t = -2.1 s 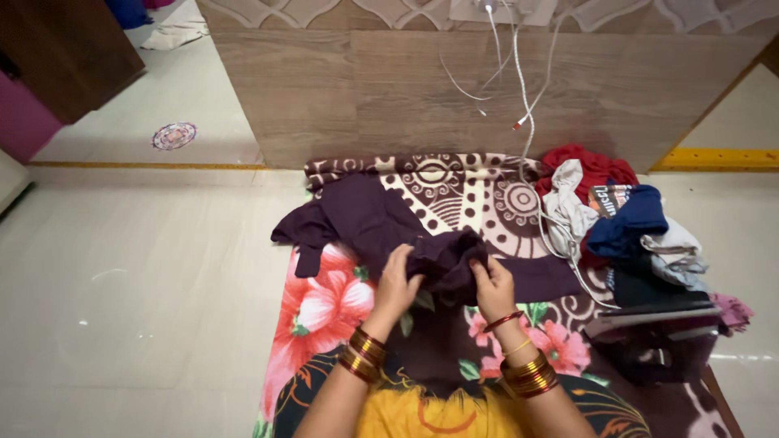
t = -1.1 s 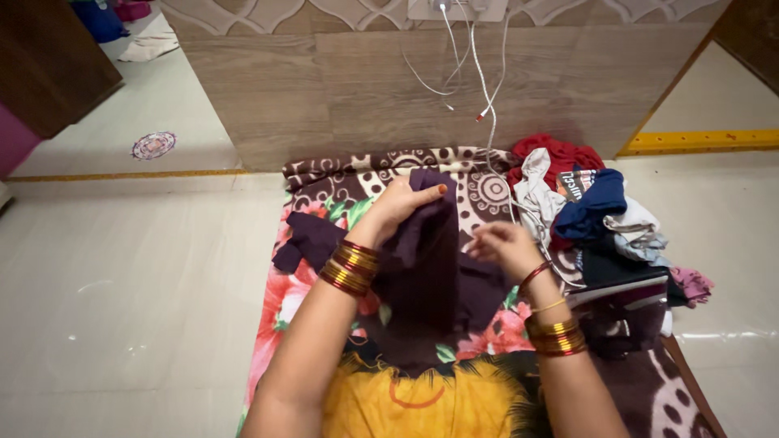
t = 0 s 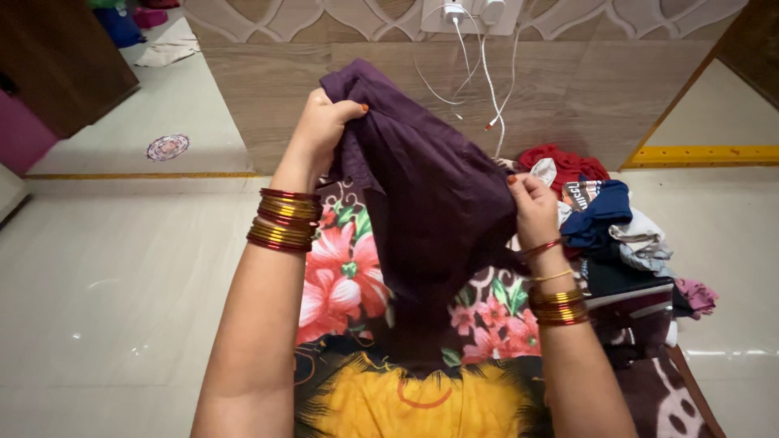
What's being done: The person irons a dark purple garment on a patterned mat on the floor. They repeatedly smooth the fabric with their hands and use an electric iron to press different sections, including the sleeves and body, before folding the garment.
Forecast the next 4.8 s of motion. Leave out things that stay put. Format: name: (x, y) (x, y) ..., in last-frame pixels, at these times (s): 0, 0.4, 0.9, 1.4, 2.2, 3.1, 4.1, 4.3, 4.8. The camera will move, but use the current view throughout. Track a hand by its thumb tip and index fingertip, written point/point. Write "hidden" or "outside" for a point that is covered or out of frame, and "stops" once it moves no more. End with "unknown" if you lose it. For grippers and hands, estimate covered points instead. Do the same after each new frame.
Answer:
dark purple long-sleeved shirt: (426, 195) (397, 189) (325, 153) (212, 166) (201, 211) (254, 274) (279, 276) (278, 272) (289, 267)
left hand: (362, 107)/(370, 95) (325, 46)/(325, 47) outside outside (29, 140)/(28, 142) (191, 235)/(184, 228) (328, 223)/(326, 212) (341, 231)/(336, 222) (337, 216)/(334, 213)
right hand: (510, 180)/(504, 183) (485, 223)/(479, 212) (469, 239)/(470, 231) (483, 250)/(483, 241) (556, 150)/(556, 144) (553, 236)/(557, 232) (538, 263)/(551, 261) (535, 267)/(542, 270) (556, 254)/(561, 254)

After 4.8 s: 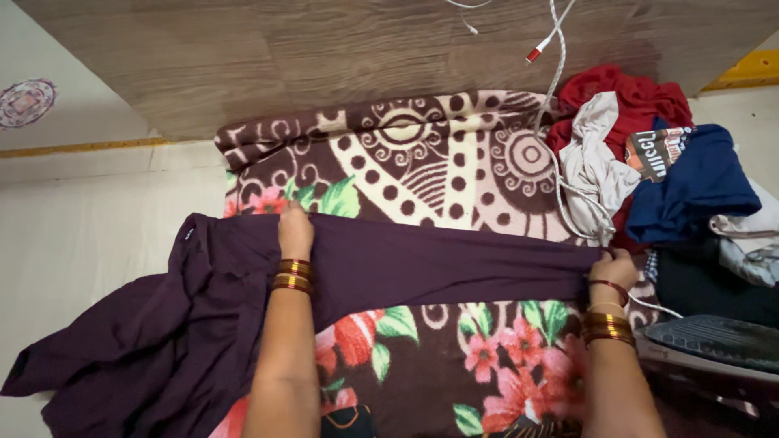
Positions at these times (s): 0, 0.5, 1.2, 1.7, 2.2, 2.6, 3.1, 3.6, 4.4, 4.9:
dark purple long-sleeved shirt: (243, 307) (253, 302) (254, 306) (252, 307) (254, 308) (255, 303) (257, 295) (255, 309) stops
left hand: (303, 212)/(299, 208) (360, 289)/(345, 277) (343, 322)/(344, 306) (343, 321)/(343, 318) (347, 278)/(347, 267) (345, 253)/(330, 224) (340, 254)/(334, 227) (357, 314)/(347, 262) (348, 306)/(324, 262) (340, 306)/(315, 264)
right hand: (606, 245)/(612, 243) (599, 251)/(606, 254) (601, 254)/(616, 261) (594, 268)/(604, 266) (573, 243)/(586, 246) (541, 255)/(565, 237) (551, 254)/(585, 234) (513, 276)/(552, 254) (736, 334)/(737, 330) (713, 393)/(745, 380)

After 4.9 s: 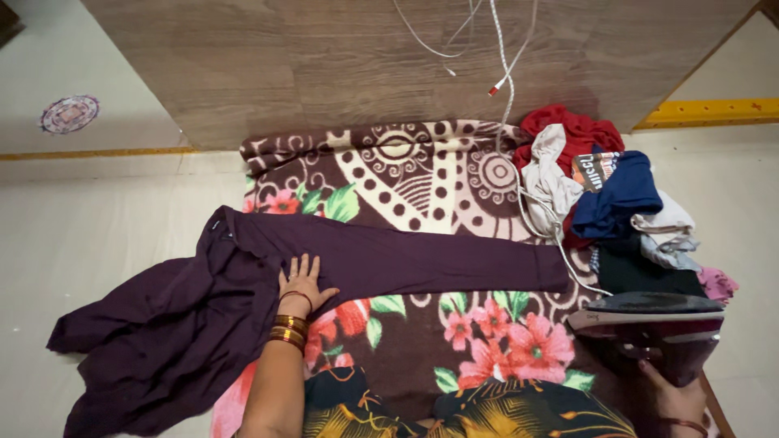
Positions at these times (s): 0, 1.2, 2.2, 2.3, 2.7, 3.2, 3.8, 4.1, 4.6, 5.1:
purple electric iron: (651, 331) (366, 267) (331, 255) (329, 256) (331, 263) (344, 282) (331, 261) (333, 253) (360, 271) (371, 277)
left hand: (336, 292)/(315, 256) (336, 305)/(309, 254) (337, 307)/(309, 256) (336, 308)/(309, 257) (328, 309)/(308, 267) stops
right hand: (639, 358)/(664, 347) (366, 264)/(383, 245) (319, 227)/(345, 223) (318, 227)/(344, 223) (326, 240)/(349, 234) (341, 265)/(364, 254) (328, 237)/(354, 229) (332, 233)/(355, 225) (358, 250)/(380, 242) (369, 254)/(393, 248)

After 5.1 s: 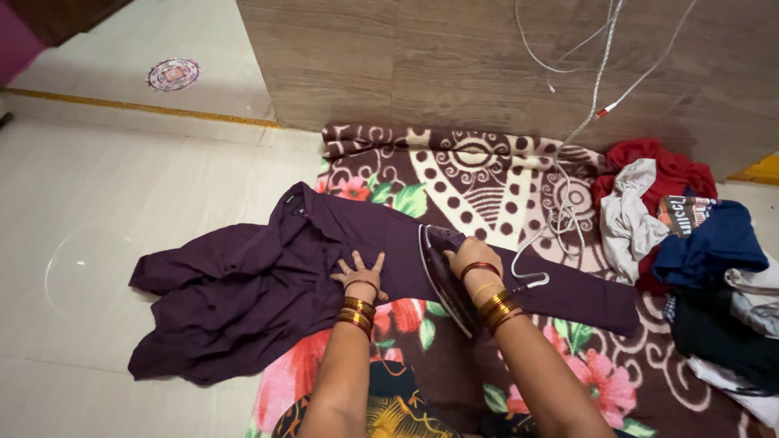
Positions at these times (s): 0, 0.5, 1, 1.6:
purple electric iron: (449, 276) (451, 256) (462, 266) (486, 292)
right hand: (445, 253)/(468, 251) (447, 232)/(469, 229) (458, 243)/(481, 238) (484, 266)/(509, 265)

